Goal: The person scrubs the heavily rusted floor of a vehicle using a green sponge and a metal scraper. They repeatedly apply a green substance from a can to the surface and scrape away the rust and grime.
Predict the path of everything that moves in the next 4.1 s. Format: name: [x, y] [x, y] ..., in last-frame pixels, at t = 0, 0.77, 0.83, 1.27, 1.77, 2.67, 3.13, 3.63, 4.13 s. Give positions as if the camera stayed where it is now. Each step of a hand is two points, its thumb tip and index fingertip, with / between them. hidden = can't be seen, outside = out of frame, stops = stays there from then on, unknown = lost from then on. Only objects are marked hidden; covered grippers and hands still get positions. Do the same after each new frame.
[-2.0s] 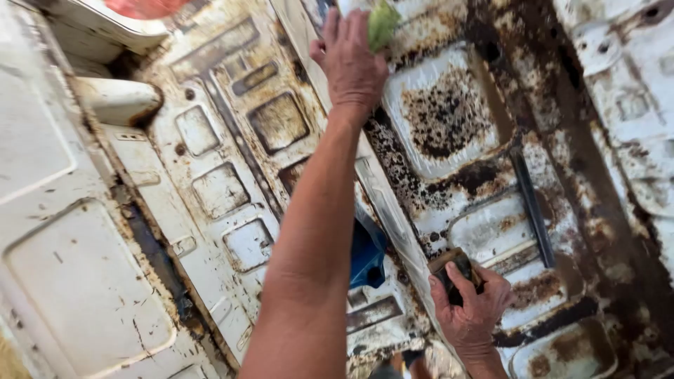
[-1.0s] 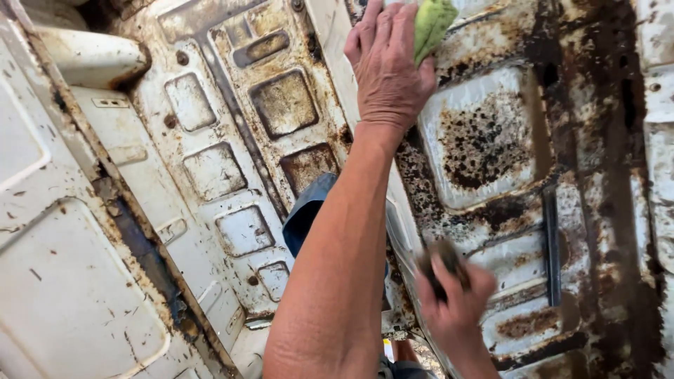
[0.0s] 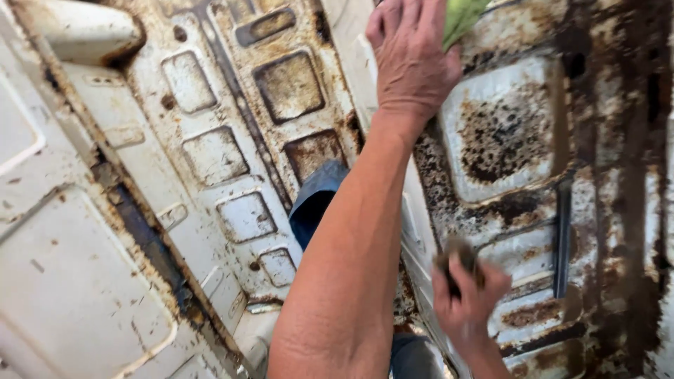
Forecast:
green sponge: [461, 17] [463, 7] [463, 5] [462, 8] [420, 57] [432, 242] [491, 228] [497, 220] [496, 227]
dark sanding block with sandpaper: [459, 265] [463, 245] [462, 263] [465, 271] [461, 150] [436, 143] [401, 7] outside [408, 2]
left hand: [456, 51]/outside [451, 45]/outside [449, 45]/outside [452, 52]/outside [429, 51]/[408, 25] [454, 250]/[424, 228] [478, 241]/[495, 196] [486, 240]/[504, 218] [483, 246]/[502, 217]
right hand: [436, 265]/[445, 256] [437, 243]/[457, 227] [439, 257]/[457, 244] [441, 262]/[460, 251] [445, 143]/[460, 138] [416, 147]/[425, 130] [381, 15]/outside outside [390, 13]/outside

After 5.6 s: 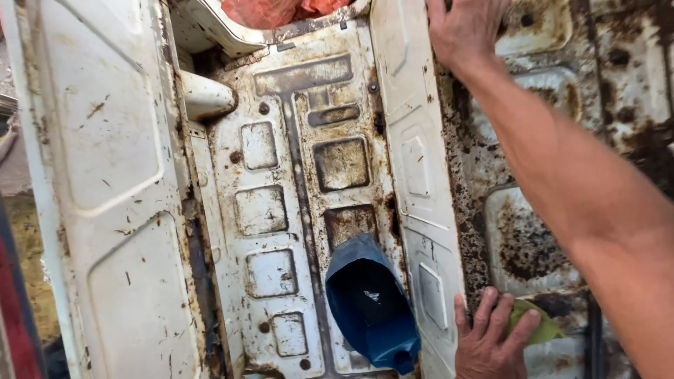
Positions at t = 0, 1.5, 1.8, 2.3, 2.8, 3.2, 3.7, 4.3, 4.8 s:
green sponge: [529, 321] [535, 325] [530, 323] [521, 319] [525, 321] [525, 323] [526, 326] [526, 329] [517, 335]
dark sanding block with sandpaper: hidden [461, 96] [473, 217] [466, 178] [468, 161] [479, 223] [474, 201] [481, 111] [498, 176]
left hand: [536, 336]/[537, 318] [518, 340]/[535, 316] [520, 345]/[537, 312] [522, 346]/[536, 317] [524, 353]/[536, 324] stops

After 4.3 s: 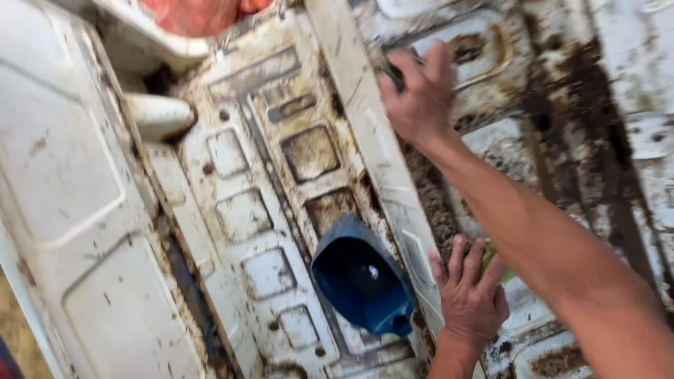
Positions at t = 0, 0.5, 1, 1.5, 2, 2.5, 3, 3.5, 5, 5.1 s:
green sponge: [495, 264] [488, 272] [494, 261] [478, 275] [493, 267] [494, 270] [492, 266] [496, 267] [492, 271] [496, 281]
dark sanding block with sandpaper: [401, 71] [431, 128] [383, 141] [411, 132] outside [494, 1] [471, 108] [510, 75] [438, 158] [449, 179]
left hand: [497, 286]/[502, 256] [494, 286]/[498, 255] [492, 282]/[493, 253] [495, 284]/[484, 253] [494, 278]/[498, 252] [495, 282]/[495, 255] [491, 284]/[488, 259] [496, 284]/[496, 258] [491, 285]/[495, 260] [488, 291]/[494, 270]
right hand: [385, 85]/[393, 76] [446, 96]/[438, 110] [387, 135]/[388, 139] [407, 119]/[415, 114] outside [475, 9]/[487, 1] [457, 100]/[454, 119] [491, 78]/[504, 78] [427, 163]/[434, 143] [447, 187]/[454, 168]

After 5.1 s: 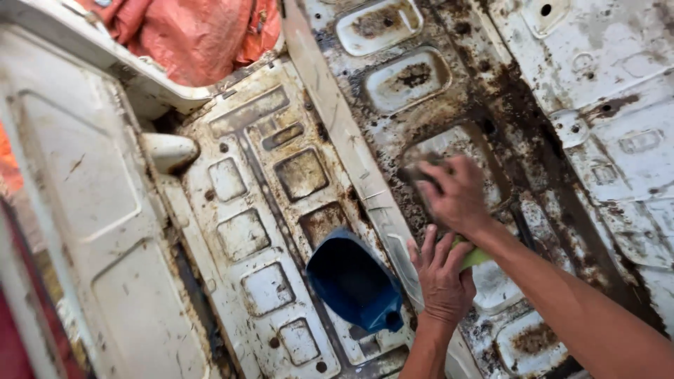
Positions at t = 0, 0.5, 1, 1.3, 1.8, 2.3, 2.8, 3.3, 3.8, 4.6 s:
green sponge: [470, 254] [352, 262] [419, 269] [395, 272] [363, 275] [341, 277] [347, 229] outside [410, 21] [522, 82]
dark sanding block with sandpaper: [423, 172] [462, 181] [467, 179] [460, 176] [458, 181] [461, 183] [458, 181] [455, 186] [456, 188] [471, 185]
left hand: [464, 264]/[467, 244] [360, 264]/[347, 262] [434, 272]/[412, 243] [442, 198]/[433, 188] [385, 137]/[385, 128] [353, 273]/[333, 268] [365, 229]/[339, 214] outside [480, 105]/[491, 104] [521, 90]/[527, 84]
right hand: [423, 178]/[426, 161] [444, 181]/[455, 164] [445, 181]/[457, 167] [445, 187]/[457, 167] [440, 184]/[451, 168] [439, 189]/[453, 168] [437, 191]/[450, 169] [435, 192]/[447, 172] [437, 190]/[450, 171] [442, 200]/[455, 175]

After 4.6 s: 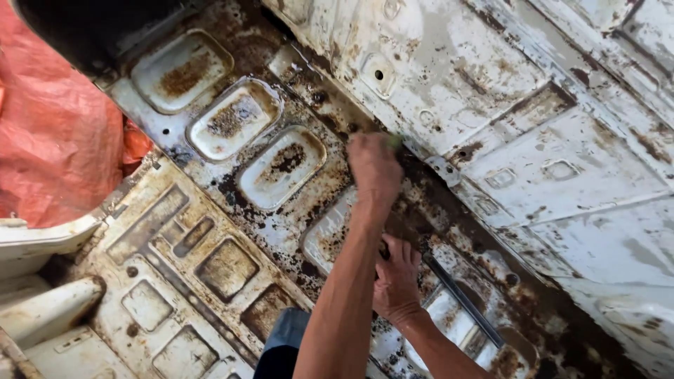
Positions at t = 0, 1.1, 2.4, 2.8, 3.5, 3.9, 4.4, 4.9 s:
green sponge: [390, 143] [355, 339] [369, 347] [374, 345] stops
dark sanding block with sandpaper: [385, 248] [373, 254] [286, 260] [314, 285] [370, 267] [376, 261] [366, 216] [367, 267]
left hand: [392, 150]/[394, 145] [366, 343]/[344, 338] [382, 353]/[362, 348] [389, 348]/[367, 346] [388, 347]/[362, 353] stops
right hand: [364, 273]/[367, 244] [354, 262]/[361, 240] [282, 271]/[283, 259] [303, 296]/[303, 277] [353, 265]/[353, 244] [359, 265]/[360, 242] [350, 232]/[353, 217] [349, 268]/[346, 247]

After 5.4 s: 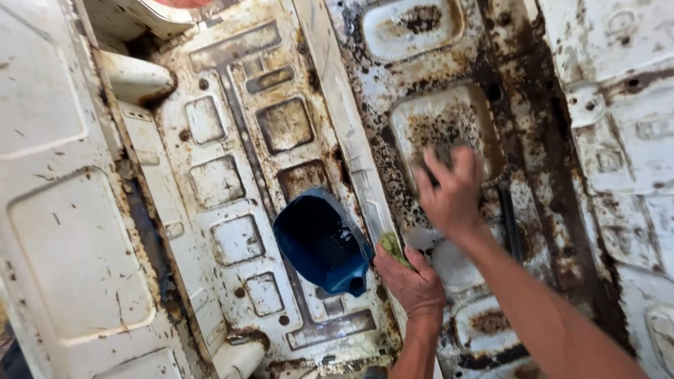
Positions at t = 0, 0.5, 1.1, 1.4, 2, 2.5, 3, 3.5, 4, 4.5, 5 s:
dark sanding block with sandpaper: [436, 163] [429, 118] [459, 101] [468, 130] [482, 218] [507, 206] [502, 135] [499, 105] [507, 122] [504, 157] [547, 231]
long black strip: [510, 226] [510, 226] [510, 226] [510, 226] [510, 226] [557, 244] [583, 217] hidden hidden hidden hidden
right hand: [415, 166]/[427, 147] [409, 125]/[422, 110] [446, 117]/[459, 110] [449, 136]/[461, 124] [466, 212]/[478, 202] [489, 204]/[498, 186] [487, 138]/[498, 131] [484, 114]/[497, 106] [488, 136]/[500, 122] [484, 158]/[498, 148] [579, 214]/[553, 197]

